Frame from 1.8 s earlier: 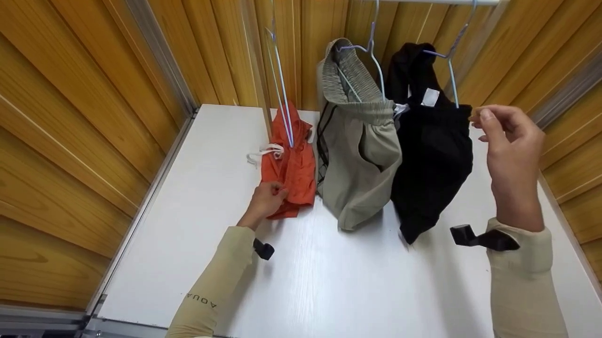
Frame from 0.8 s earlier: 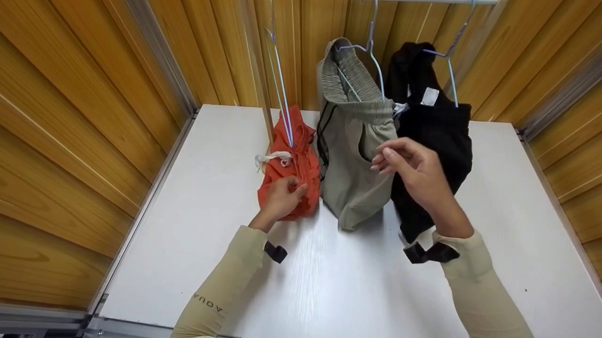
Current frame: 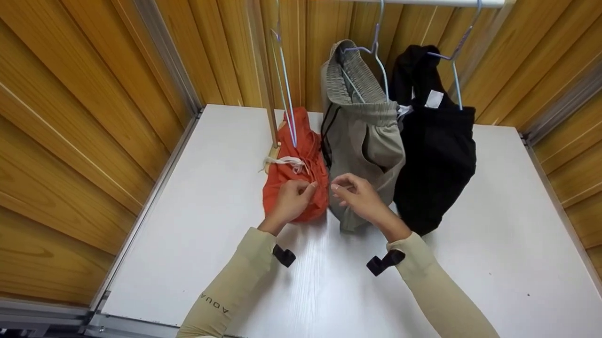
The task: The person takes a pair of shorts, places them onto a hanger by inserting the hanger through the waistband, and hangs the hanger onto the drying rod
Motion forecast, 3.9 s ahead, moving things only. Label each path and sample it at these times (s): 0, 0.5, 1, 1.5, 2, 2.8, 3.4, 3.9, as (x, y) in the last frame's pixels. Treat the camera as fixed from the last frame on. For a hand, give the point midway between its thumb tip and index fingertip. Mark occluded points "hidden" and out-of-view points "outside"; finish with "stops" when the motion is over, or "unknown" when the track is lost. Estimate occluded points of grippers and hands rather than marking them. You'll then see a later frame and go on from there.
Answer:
left hand: (320, 194) (328, 197) (331, 201) (324, 196) (322, 200) (318, 194) (314, 189) (321, 190)
right hand: (337, 187) (330, 186) (330, 186) (330, 187) (326, 189) (316, 210) (308, 217) (335, 190)

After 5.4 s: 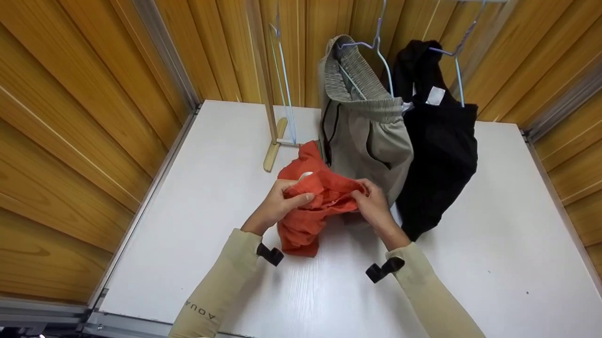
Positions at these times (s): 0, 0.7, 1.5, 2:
orange-red shorts: (312, 195) (327, 201) (341, 202) (349, 205)
left hand: (318, 200) (311, 177) (316, 176) (316, 165)
right hand: (356, 191) (400, 178) (430, 171) (444, 169)

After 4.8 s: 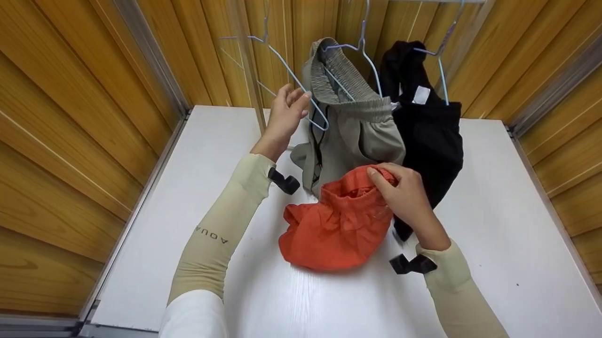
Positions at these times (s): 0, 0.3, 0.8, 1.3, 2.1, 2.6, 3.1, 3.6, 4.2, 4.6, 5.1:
light blue wire hanger: (274, 73) (276, 74) (273, 71) (271, 56) (270, 64) (268, 83) (268, 101) (273, 115) (268, 123) (271, 136) (259, 143)
left hand: (304, 91) (303, 87) (289, 82) (282, 83) (274, 107) (267, 123) (259, 134) (262, 123) (257, 126) (263, 132) (255, 135)

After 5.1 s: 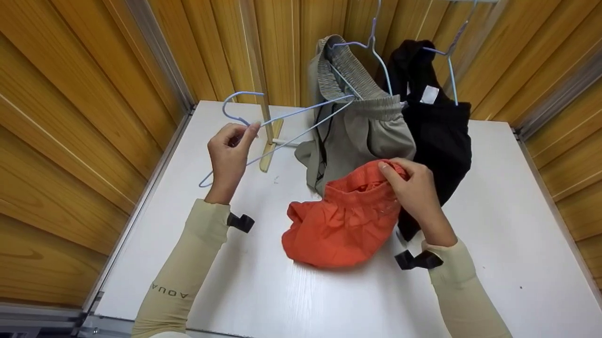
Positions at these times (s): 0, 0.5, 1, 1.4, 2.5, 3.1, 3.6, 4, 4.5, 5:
light blue wire hanger: (265, 140) (270, 159) (278, 166) (286, 168) (291, 168) (300, 171) (299, 171) (304, 173) (310, 173) (315, 174)
left hand: (261, 132) (260, 140) (272, 147) (282, 150) (288, 152) (300, 154) (301, 155) (306, 155) (315, 158) (322, 159)
right hand: (386, 167) (390, 165) (390, 164) (384, 166) (376, 183) (371, 180) (364, 178) (358, 179) (351, 174) (349, 172)

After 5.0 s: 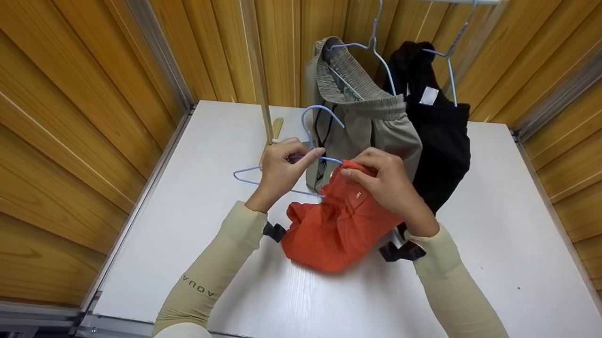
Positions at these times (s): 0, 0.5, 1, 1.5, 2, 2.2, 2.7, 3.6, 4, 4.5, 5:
orange-red shorts: (340, 222) (343, 220) (345, 214) (346, 210) (349, 209) (349, 210) (352, 209) (353, 207) (350, 206) (349, 206) (344, 201)
light blue wire hanger: (314, 176) (319, 169) (327, 161) (333, 153) (334, 151) (334, 152) (338, 149) (357, 148) (362, 148) (365, 149) (370, 144)
left hand: (321, 160) (316, 144) (317, 171) (326, 182) (327, 180) (330, 181) (323, 186) (307, 182) (299, 170) (291, 160) (282, 149)
right hand: (348, 173) (354, 170) (362, 162) (370, 156) (372, 156) (372, 157) (378, 155) (392, 155) (397, 157) (401, 160) (406, 159)

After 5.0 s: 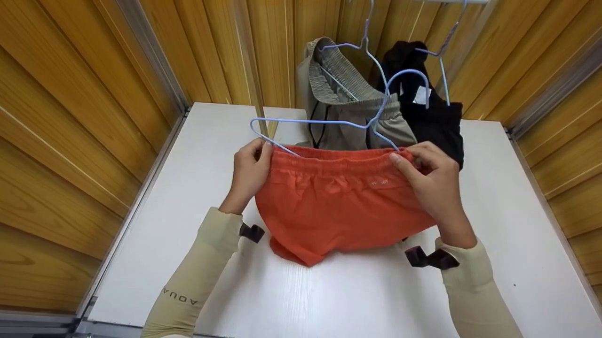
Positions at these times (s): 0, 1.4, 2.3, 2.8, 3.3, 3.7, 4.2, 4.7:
orange-red shorts: (339, 202) (340, 201) (342, 204) (345, 206) (349, 211) stops
light blue wire hanger: (363, 145) (373, 147) (383, 156) (386, 159) (376, 169) (370, 171) (367, 171) (359, 174)
left hand: (275, 151) (271, 135) (278, 152) (288, 157) (299, 162) (308, 168) (320, 174) (334, 177)
right hand: (399, 159) (400, 155) (402, 155) (403, 158) (390, 164) (381, 163) (376, 163) (365, 166)

